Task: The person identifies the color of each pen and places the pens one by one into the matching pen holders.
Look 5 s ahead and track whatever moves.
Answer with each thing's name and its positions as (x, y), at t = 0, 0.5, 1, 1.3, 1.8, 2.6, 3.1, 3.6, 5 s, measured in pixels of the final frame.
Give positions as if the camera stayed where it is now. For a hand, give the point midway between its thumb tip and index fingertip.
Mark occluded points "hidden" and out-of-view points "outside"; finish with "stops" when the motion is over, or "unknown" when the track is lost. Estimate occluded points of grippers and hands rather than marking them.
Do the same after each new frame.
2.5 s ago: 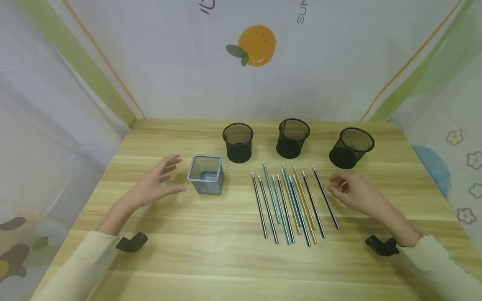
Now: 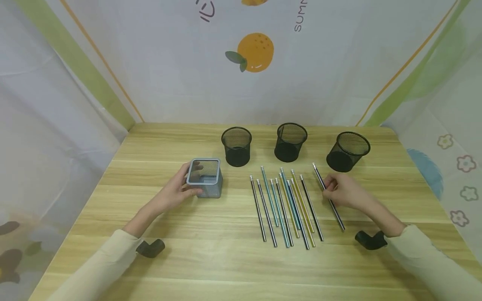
dark blue pencil with white eraser: (329, 197) (330, 185) (335, 174) (339, 170) (342, 163) (351, 155) (352, 153) (359, 142) (379, 125)
right hand: (321, 192) (326, 180) (333, 171) (336, 169) (340, 163) (349, 158) (350, 155) (357, 145) (377, 128)

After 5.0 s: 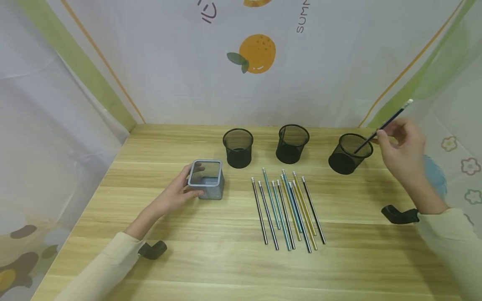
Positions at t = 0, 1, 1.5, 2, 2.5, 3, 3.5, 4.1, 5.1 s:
dark blue pencil with white eraser: (383, 127) (366, 155) stops
right hand: (380, 130) (373, 133) (375, 132) (368, 138) (356, 146) (339, 157) (324, 168) (317, 178) (311, 188)

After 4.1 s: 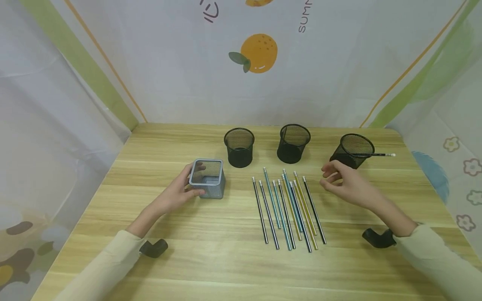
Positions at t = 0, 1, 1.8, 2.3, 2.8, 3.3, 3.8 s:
right hand: (318, 178) (312, 188) (307, 193) (307, 194) (309, 195) stops

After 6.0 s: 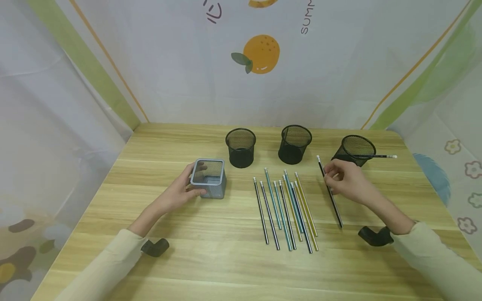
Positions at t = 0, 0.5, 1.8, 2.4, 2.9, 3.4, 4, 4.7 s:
black pencil with white eraser: (330, 191) (331, 187) (329, 164) (327, 150) (330, 135) (334, 119) (328, 112) (314, 126)
right hand: (323, 177) (324, 173) (327, 155) (327, 143) (331, 128) (335, 112) (329, 105) (315, 121)

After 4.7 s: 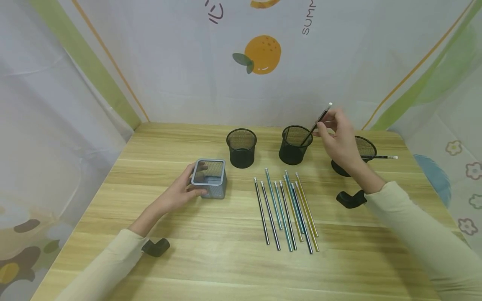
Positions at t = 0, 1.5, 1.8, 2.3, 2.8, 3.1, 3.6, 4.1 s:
black pencil with white eraser: (316, 126) (305, 144) stops
right hand: (316, 121) (318, 126) (321, 130) (329, 138) (327, 150) (320, 160) (311, 173) (306, 184)

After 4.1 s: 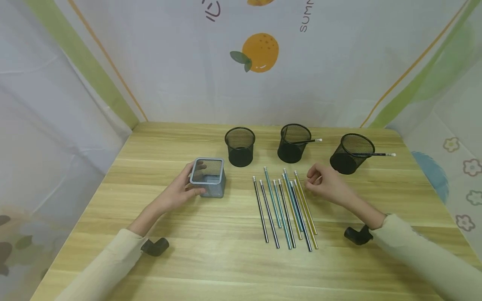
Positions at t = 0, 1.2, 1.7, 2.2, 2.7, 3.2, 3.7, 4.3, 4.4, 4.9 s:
yellow pencil with white eraser: (306, 202) (307, 202) (309, 203) (310, 203) (315, 202) (319, 200) (320, 198) (318, 194) (318, 194) (315, 185)
right hand: (305, 182) (299, 190) (300, 190) (299, 191) (304, 190) (309, 188) (309, 185) (309, 182) (309, 181) (309, 175)

